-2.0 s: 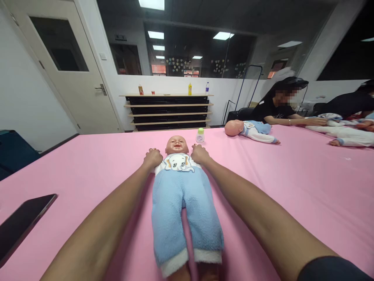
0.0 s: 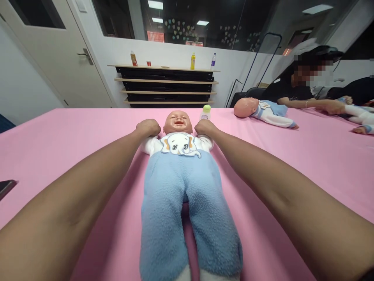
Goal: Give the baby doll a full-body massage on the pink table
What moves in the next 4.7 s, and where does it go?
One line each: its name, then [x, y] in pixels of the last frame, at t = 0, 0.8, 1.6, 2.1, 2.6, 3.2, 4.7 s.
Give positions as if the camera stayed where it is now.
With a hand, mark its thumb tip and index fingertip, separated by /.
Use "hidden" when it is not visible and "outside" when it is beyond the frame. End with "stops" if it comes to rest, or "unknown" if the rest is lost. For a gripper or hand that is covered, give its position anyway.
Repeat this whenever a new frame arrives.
left hand: [157, 134]/[155, 131] [130, 138]/[127, 139] [130, 168]/[127, 167] [155, 123]/[152, 121] [162, 131]/[159, 130] [131, 151]/[127, 153] [162, 134]/[159, 132]

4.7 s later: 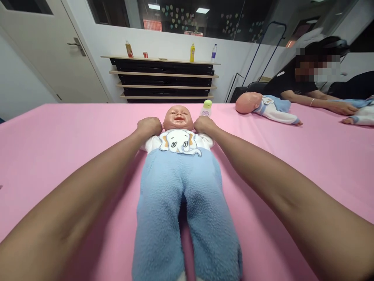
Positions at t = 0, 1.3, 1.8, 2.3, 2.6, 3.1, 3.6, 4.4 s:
baby doll in blue overalls with elephant bib: [181, 162] [181, 170] [179, 159] [181, 158] [180, 157] [181, 165] [179, 164] [180, 162]
left hand: [160, 130]/[157, 128] [129, 173]/[126, 170] [158, 110]/[154, 107] [165, 130]/[160, 127] [150, 113]/[148, 115] [135, 150]/[131, 151] [138, 172]/[133, 171] [106, 162]/[89, 147]

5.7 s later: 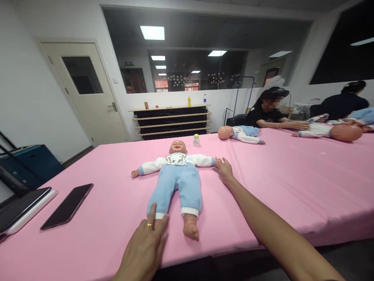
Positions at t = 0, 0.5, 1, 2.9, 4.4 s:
left hand: [161, 233]/[167, 218] [144, 229]/[143, 229] [155, 178]/[152, 182] [184, 168]/[180, 170] [185, 169]/[180, 172]
right hand: [215, 163]/[220, 158] [211, 154]/[214, 157] [188, 145]/[191, 145] [178, 157]/[179, 155] [180, 157]/[182, 156]

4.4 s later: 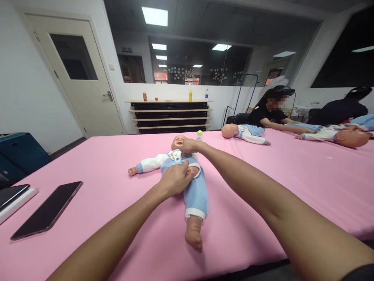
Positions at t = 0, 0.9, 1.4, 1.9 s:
left hand: [193, 170]/[187, 173] [149, 181]/[138, 184] [192, 170]/[187, 173] [145, 228]/[136, 240]
right hand: [184, 154]/[187, 153] [208, 134]/[211, 139] [182, 156]/[179, 154] [222, 153]/[223, 158]

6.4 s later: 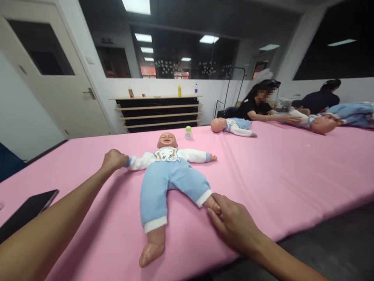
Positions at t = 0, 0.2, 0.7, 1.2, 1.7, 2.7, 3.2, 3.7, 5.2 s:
left hand: [132, 156]/[127, 157] [140, 146]/[137, 148] [167, 149]/[163, 151] [127, 160]/[124, 162] [150, 142]/[147, 143] [135, 154]/[133, 154] [176, 149]/[176, 149] [137, 146]/[133, 147] [132, 151]/[129, 153]
right hand: [215, 207]/[213, 204] [213, 186]/[214, 185] [178, 166]/[182, 166] [217, 209]/[222, 210] [205, 169]/[209, 169] [217, 204]/[220, 208] [185, 167]/[183, 167] [220, 201]/[224, 201] [217, 211]/[218, 207]

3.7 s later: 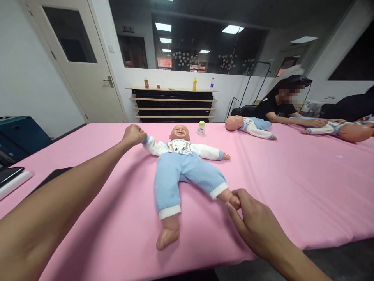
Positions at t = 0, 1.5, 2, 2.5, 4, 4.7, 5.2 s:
left hand: [146, 137]/[142, 137] [141, 141]/[138, 143] [152, 149]/[144, 135] [177, 203]/[171, 170] [178, 158]/[176, 149] [168, 157]/[169, 150] [166, 156]/[165, 156]
right hand: [230, 202]/[234, 203] [225, 213]/[226, 208] [219, 216]/[223, 200] [193, 190]/[190, 162] [193, 159]/[194, 154] stops

